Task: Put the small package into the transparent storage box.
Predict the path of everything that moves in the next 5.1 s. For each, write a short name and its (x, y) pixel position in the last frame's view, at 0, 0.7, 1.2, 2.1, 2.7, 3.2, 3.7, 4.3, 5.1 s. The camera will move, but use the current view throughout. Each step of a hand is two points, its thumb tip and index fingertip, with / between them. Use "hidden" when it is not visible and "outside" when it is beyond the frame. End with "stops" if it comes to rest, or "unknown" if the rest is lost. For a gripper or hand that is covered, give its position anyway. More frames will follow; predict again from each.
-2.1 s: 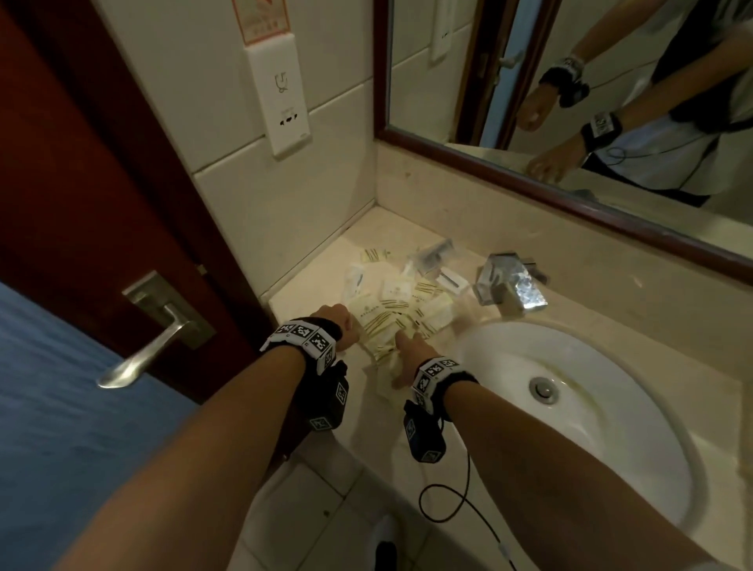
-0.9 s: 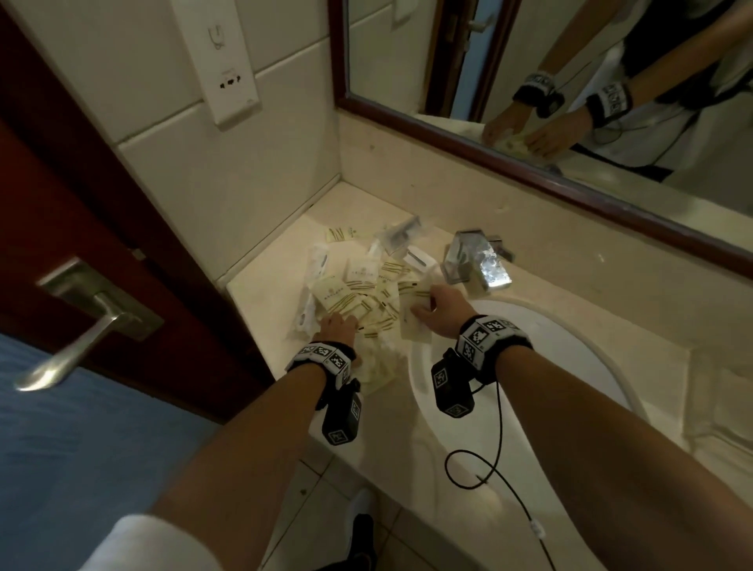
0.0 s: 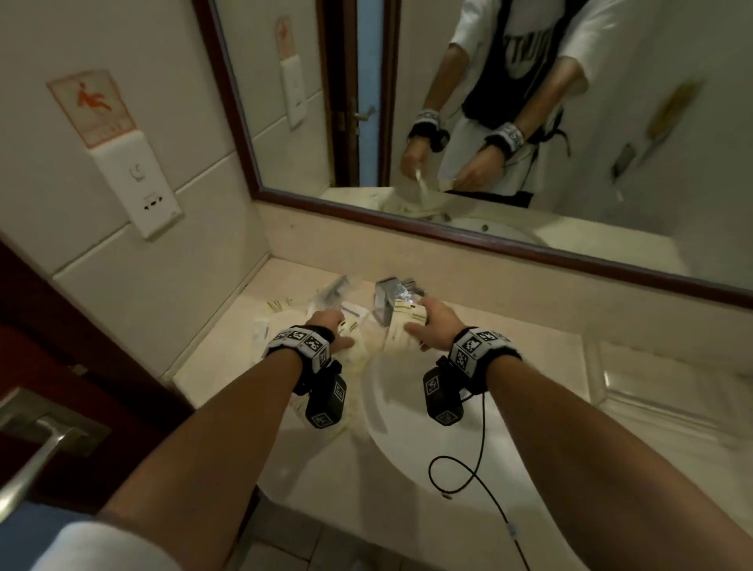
small cream striped packet: (404, 326) (585, 400) (686, 415) (656, 435) (642, 431) (636, 429) (662, 439) hidden hidden
small cream striped packet: (348, 327) (523, 372) (621, 381) (641, 404) (627, 398) (634, 398) (684, 409) (740, 428) (647, 431)
left hand: (354, 338)/(337, 317) (522, 363)/(510, 338) (611, 370)/(593, 342) (617, 392)/(592, 374) (609, 392)/(583, 376) (613, 392)/(587, 373) (654, 401)/(640, 391) (725, 420)/(701, 407) (641, 401)/(643, 407)
right hand: (406, 324)/(412, 307) (598, 397)/(600, 397) (700, 413)/(701, 416) (674, 449)/(673, 445) (659, 441)/(648, 445) (670, 448)/(669, 447) (684, 404)/(670, 412) (691, 438)/(693, 418) (661, 436)/(662, 435)

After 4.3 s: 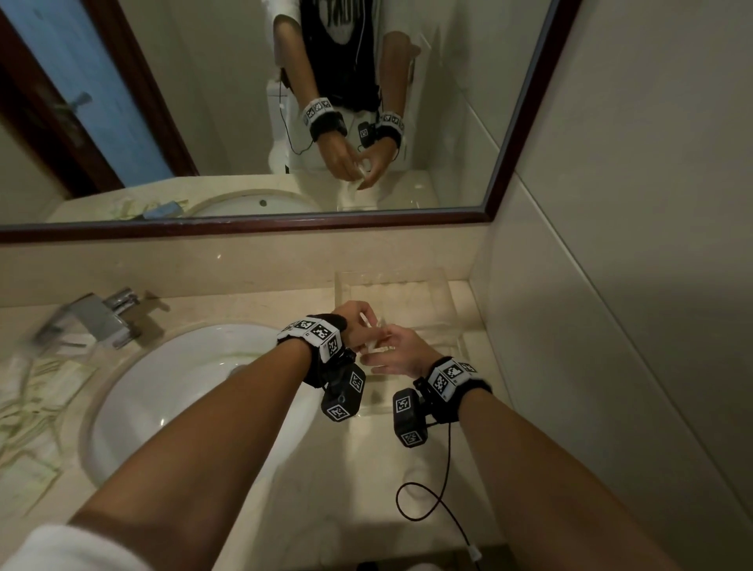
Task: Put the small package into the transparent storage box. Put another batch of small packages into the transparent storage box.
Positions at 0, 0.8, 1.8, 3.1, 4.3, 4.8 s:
small cream striped packet: (378, 339) (373, 359) (369, 359) hidden (350, 358) (350, 358)
left hand: (386, 332)/(374, 327) (342, 337)/(342, 343) (336, 335)/(337, 341) (130, 348)/(129, 355) outside outside
right hand: (362, 359)/(366, 340) (390, 357)/(400, 354) (382, 359)/(399, 355) (193, 342)/(199, 342) (5, 471)/(24, 432) (8, 497)/(9, 449)

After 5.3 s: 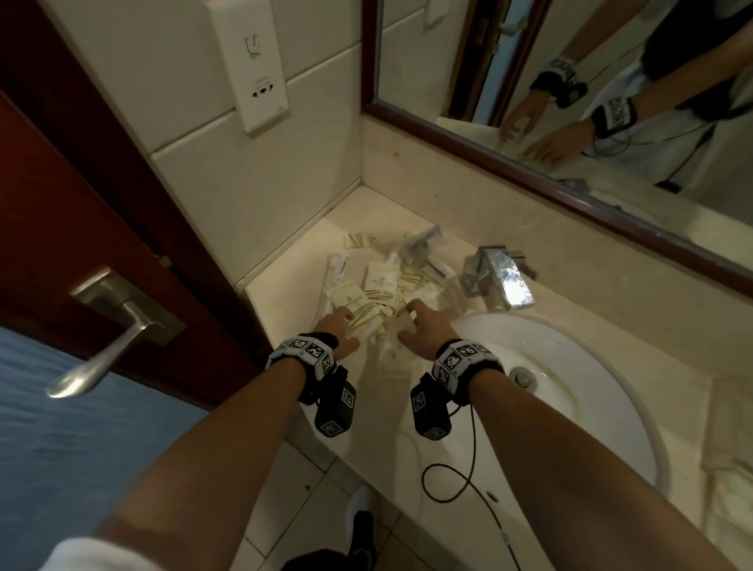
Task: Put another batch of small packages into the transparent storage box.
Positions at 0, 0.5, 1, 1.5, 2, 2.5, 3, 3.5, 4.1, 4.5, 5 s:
small cream striped packet: (402, 323) (408, 308) (416, 289) (509, 299) (705, 381) outside outside outside outside outside hidden
small cream striped packet: (351, 300) (352, 299) (374, 279) (458, 295) (608, 356) outside outside outside outside outside outside
left hand: (358, 342)/(348, 319) (362, 324)/(351, 302) (365, 300)/(359, 292) (425, 297)/(440, 292) (574, 339)/(593, 342) (698, 390)/(727, 399) outside outside (739, 445)/outside outside outside
right hand: (398, 333)/(404, 312) (405, 312)/(411, 299) (418, 296)/(426, 286) (505, 309)/(529, 319) (665, 386)/(715, 399) outside outside outside outside outside outside

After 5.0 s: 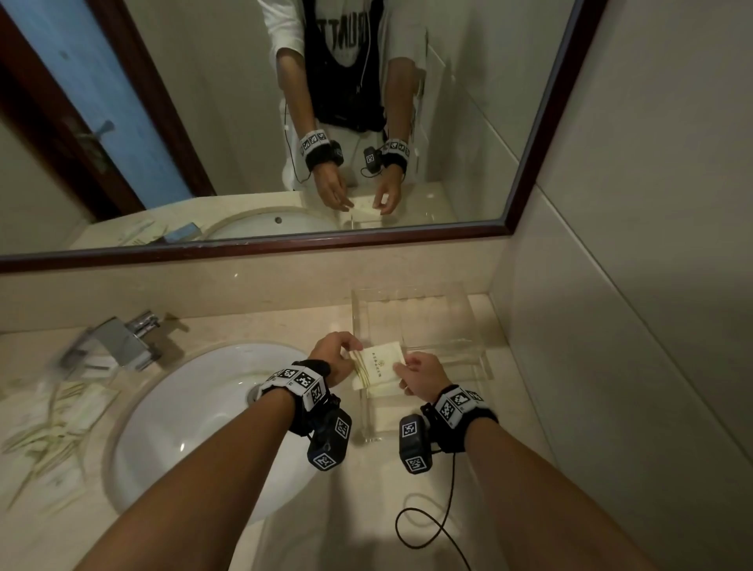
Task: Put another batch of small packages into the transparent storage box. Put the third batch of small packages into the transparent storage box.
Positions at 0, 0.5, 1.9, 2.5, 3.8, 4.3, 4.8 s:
left hand: (347, 360)/(359, 352) (332, 365)/(341, 355) (323, 362)/(332, 355) (305, 341)/(313, 332) (15, 432)/(3, 389) outside outside
right hand: (397, 365)/(396, 370) (412, 380)/(410, 378) (405, 395)/(423, 362) (353, 333)/(361, 330) (51, 416)/(60, 364) (21, 477)/(26, 427) (38, 514)/(34, 465)

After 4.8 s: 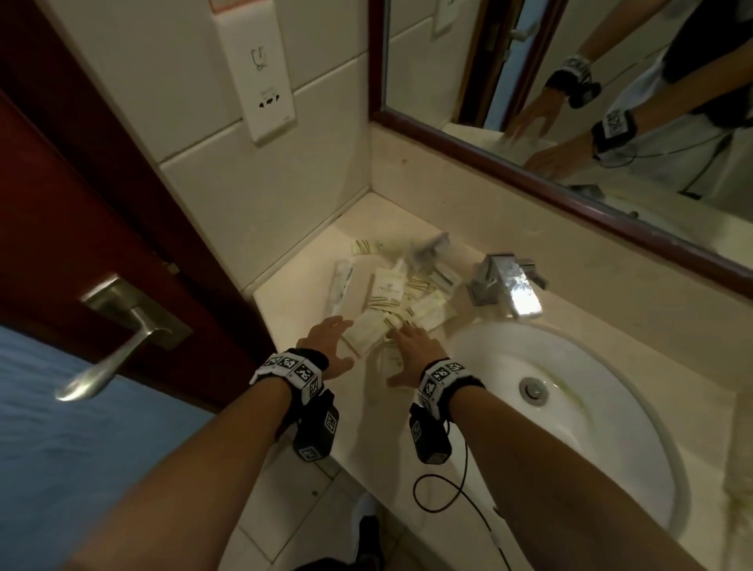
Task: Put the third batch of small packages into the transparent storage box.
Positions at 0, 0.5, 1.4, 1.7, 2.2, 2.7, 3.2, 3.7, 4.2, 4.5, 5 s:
small cream striped packet: (394, 351) (406, 343) (438, 329) (442, 316) (519, 294) outside outside outside outside outside outside
small cream striped packet: (366, 330) (366, 330) (376, 327) (372, 319) (479, 284) (728, 326) outside outside outside outside outside
left hand: (353, 359)/(350, 318) (370, 355)/(369, 318) (374, 336)/(373, 317) (355, 321)/(357, 315) (461, 278)/(450, 268) (672, 305)/(660, 295) outside outside outside outside outside
right hand: (386, 383)/(388, 336) (400, 366)/(404, 332) (427, 334)/(438, 336) (430, 323)/(440, 323) (526, 291)/(536, 291) outside outside outside outside outside outside

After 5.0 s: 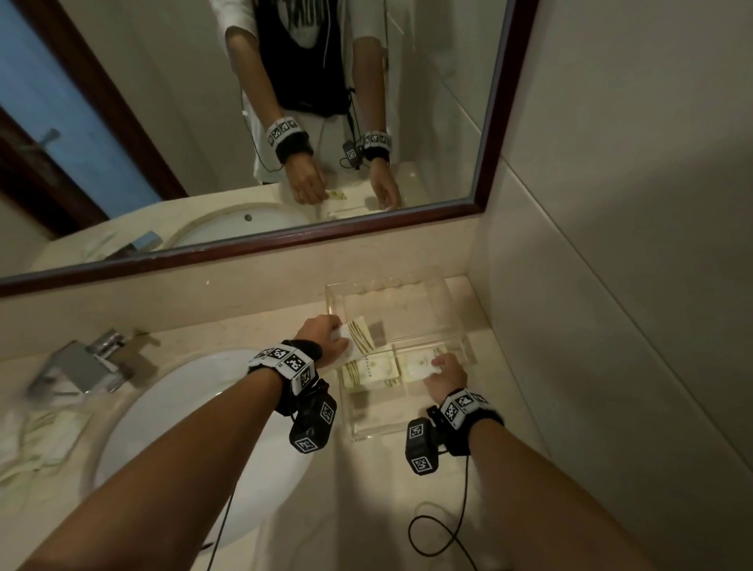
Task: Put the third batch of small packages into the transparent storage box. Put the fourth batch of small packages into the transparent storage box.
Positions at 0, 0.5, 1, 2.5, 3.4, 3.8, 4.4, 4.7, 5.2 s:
small cream striped packet: (355, 338) (362, 339) (390, 341) (415, 361) (399, 375) hidden hidden hidden hidden
left hand: (344, 337)/(340, 335) (351, 339)/(347, 335) (385, 342)/(377, 333) (345, 334)/(349, 335) (221, 286)/(224, 291) (77, 327)/(88, 329) outside outside outside
right hand: (438, 381)/(434, 366) (443, 368)/(443, 360) (387, 345)/(393, 343) (435, 346)/(443, 335) (271, 275)/(278, 269) (151, 307)/(159, 296) outside outside (24, 465)/(37, 431)

